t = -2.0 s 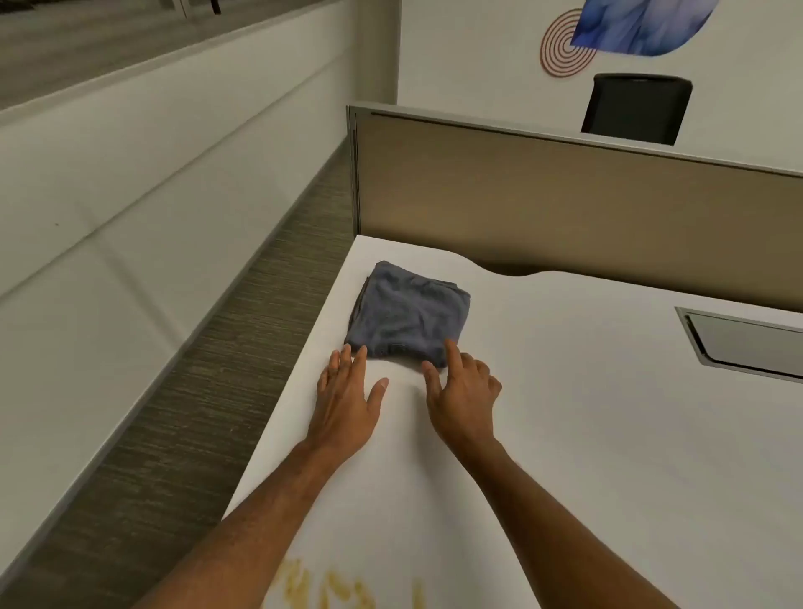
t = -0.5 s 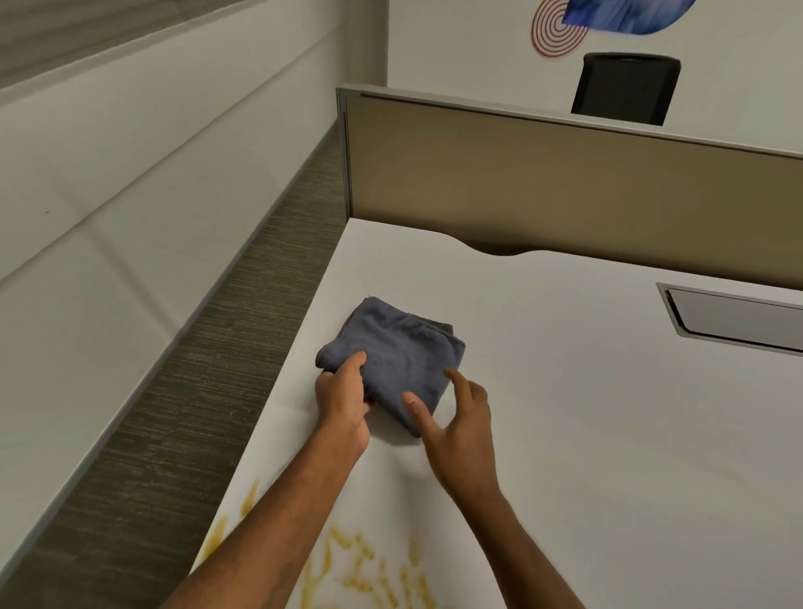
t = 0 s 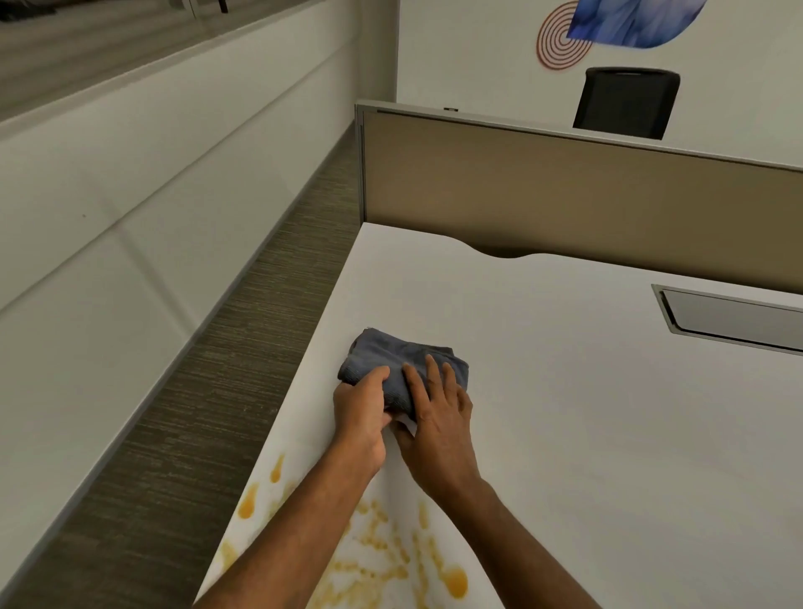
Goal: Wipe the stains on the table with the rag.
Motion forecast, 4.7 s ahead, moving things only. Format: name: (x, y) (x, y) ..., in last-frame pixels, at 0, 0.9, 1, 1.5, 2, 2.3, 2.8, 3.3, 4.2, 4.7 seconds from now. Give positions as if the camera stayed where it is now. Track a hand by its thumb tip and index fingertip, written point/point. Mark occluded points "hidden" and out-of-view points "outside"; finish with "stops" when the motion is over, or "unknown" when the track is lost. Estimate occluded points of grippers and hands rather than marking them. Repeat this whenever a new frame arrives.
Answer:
blue-gray rag: (404, 370) (433, 472) (442, 491) (476, 571) (482, 608) (475, 590) outside (481, 596) (477, 580) outside
left hand: (389, 370)/(379, 361) (414, 473)/(408, 457) (421, 488)/(411, 475) outside/(373, 553) outside outside outside outside outside outside
right hand: (391, 414)/(407, 359) (470, 500)/(435, 465) (478, 526)/(444, 486) outside/(466, 564) outside outside/(453, 599) outside outside/(429, 584) outside/(430, 552) outside

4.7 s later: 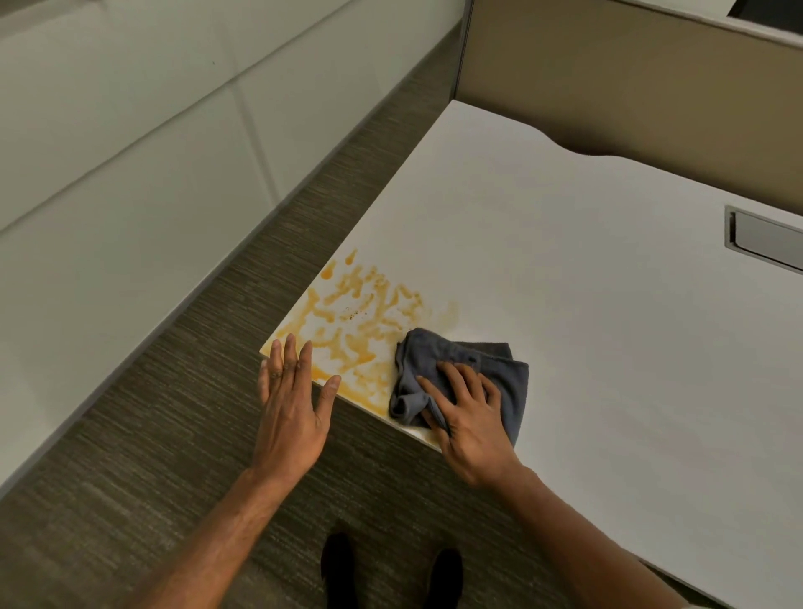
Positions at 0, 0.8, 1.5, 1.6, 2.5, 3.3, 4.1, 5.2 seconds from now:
blue-gray rag: (460, 383) (412, 378) (384, 353) (392, 373) (364, 329) (298, 327) (312, 328) (396, 323)
left hand: (338, 379)/(307, 340) (310, 373)/(280, 339) (295, 373)/(266, 340) (294, 374)/(265, 339) (268, 389)/(241, 352) (230, 391)/(213, 359) (247, 386)/(231, 350) (295, 394)/(269, 350)
right hand: (432, 415)/(423, 375) (381, 418)/(371, 369) (346, 387)/(347, 343) (361, 413)/(354, 364) (316, 347)/(333, 314) (254, 350)/(260, 315) (269, 352)/(276, 314) (351, 328)/(374, 299)

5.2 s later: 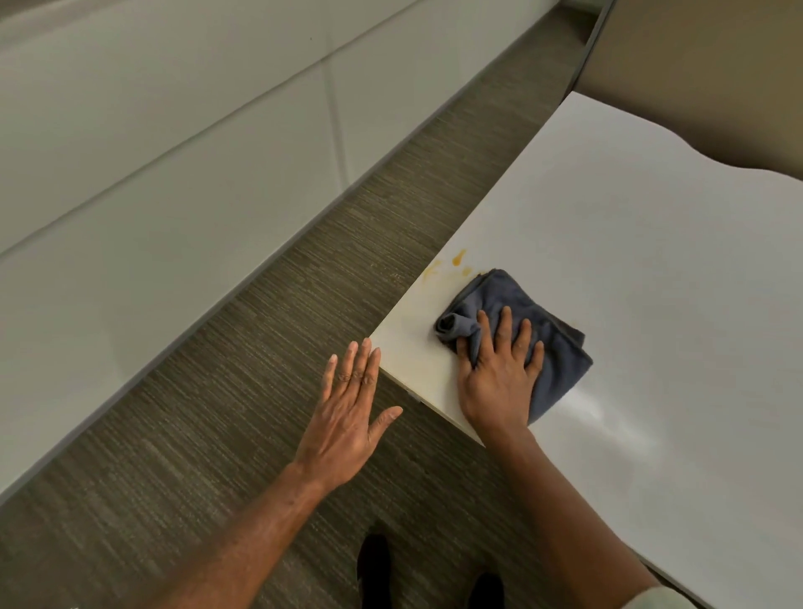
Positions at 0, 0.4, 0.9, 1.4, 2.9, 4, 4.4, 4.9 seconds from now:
blue-gray rag: (514, 340) (556, 361) (552, 359) (502, 315) (471, 335) (453, 289) (446, 351) (613, 387)
left hand: (397, 405)/(369, 351) (410, 403)/(377, 345) (416, 407)/(378, 346) (416, 407)/(377, 347) (412, 408)/(379, 347) (415, 409)/(375, 344) (409, 411)/(367, 347) (427, 419)/(388, 352)
right hand: (463, 340)/(487, 310) (509, 356)/(535, 329) (508, 371)/(531, 336) (457, 325)/(469, 289) (428, 361)/(436, 317) (404, 302)/(413, 269) (399, 383)/(402, 338) (557, 379)/(582, 352)

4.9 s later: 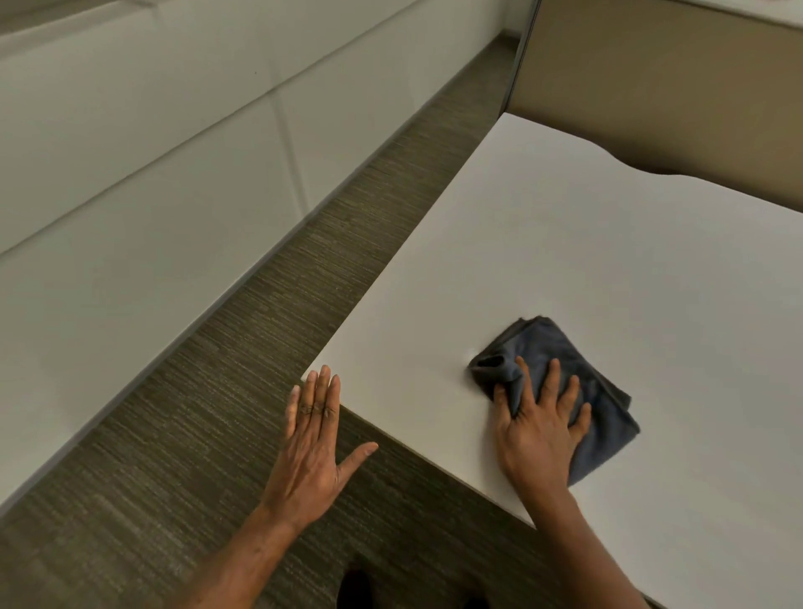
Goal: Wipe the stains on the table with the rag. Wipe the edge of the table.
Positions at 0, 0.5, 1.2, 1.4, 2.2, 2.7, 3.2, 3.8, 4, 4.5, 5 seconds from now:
blue-gray rag: (555, 392) (487, 360) (536, 452) (550, 482) (570, 539) (568, 543) (567, 539) (543, 537) (531, 521) (517, 515) (479, 492)
left hand: (374, 443)/(331, 377) (368, 455)/(331, 391) (372, 510)/(322, 453) (392, 566)/(334, 509) (375, 603)/(324, 557) (382, 567)/(337, 525) (382, 522)/(343, 486) (350, 451)/(321, 420) (325, 427)/(299, 393) (302, 412)/(293, 378) (280, 400)/(289, 370)
right hand: (500, 389)/(524, 360) (445, 361)/(457, 329) (526, 454)/(510, 435) (543, 477)/(528, 468) (562, 568)/(574, 512) (537, 575)/(553, 528) (527, 567)/(538, 523) (508, 560)/(514, 521) (491, 549)/(504, 504) (474, 537)/(491, 495) (443, 507)/(446, 475)

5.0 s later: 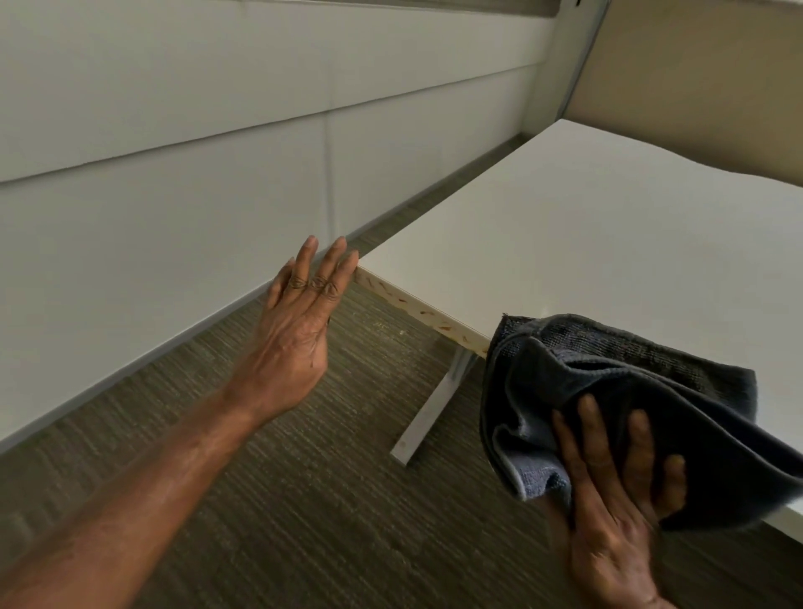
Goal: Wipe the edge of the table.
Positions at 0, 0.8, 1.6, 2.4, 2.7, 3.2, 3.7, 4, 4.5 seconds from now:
blue-gray rag: (630, 421) (478, 341) (376, 292) (498, 364) (565, 399) (639, 434) (514, 377) (449, 346) (327, 272)
left hand: (311, 316)/(341, 251) (299, 313)/(339, 255) (297, 332)/(266, 276) (340, 354)/(298, 288) (371, 367)/(321, 297) (396, 397)/(337, 320) (369, 406)/(306, 321) (321, 384)/(271, 306) (247, 311)/(214, 250)
right hand: (556, 460)/(570, 394) (427, 387)/(434, 328) (356, 337)/(343, 272) (463, 413)/(462, 340) (525, 458)/(518, 378) (599, 506)/(574, 423) (480, 448)/(479, 368) (408, 405)/(417, 330) (284, 292)/(294, 253)

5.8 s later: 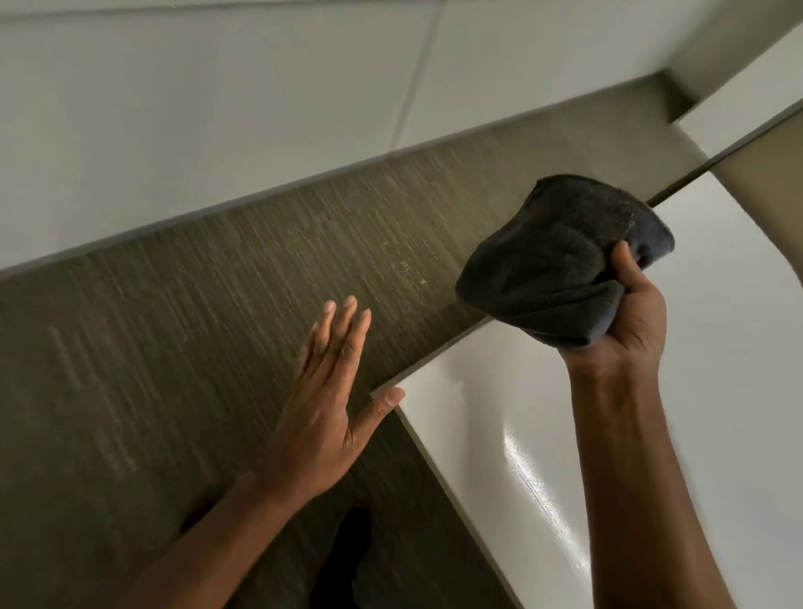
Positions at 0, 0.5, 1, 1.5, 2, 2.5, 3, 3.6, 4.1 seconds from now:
blue-gray rag: (565, 259) (583, 234) (600, 211) (556, 257) (547, 266) (515, 286) (507, 295) (464, 319) (425, 339)
left hand: (400, 385)/(366, 309) (406, 381)/(380, 301) (414, 376)/(395, 304) (418, 385)/(395, 306) (413, 396)/(389, 308) (405, 403)/(371, 309) (433, 475)/(443, 409) (439, 491)/(444, 425) (432, 503)/(434, 435)

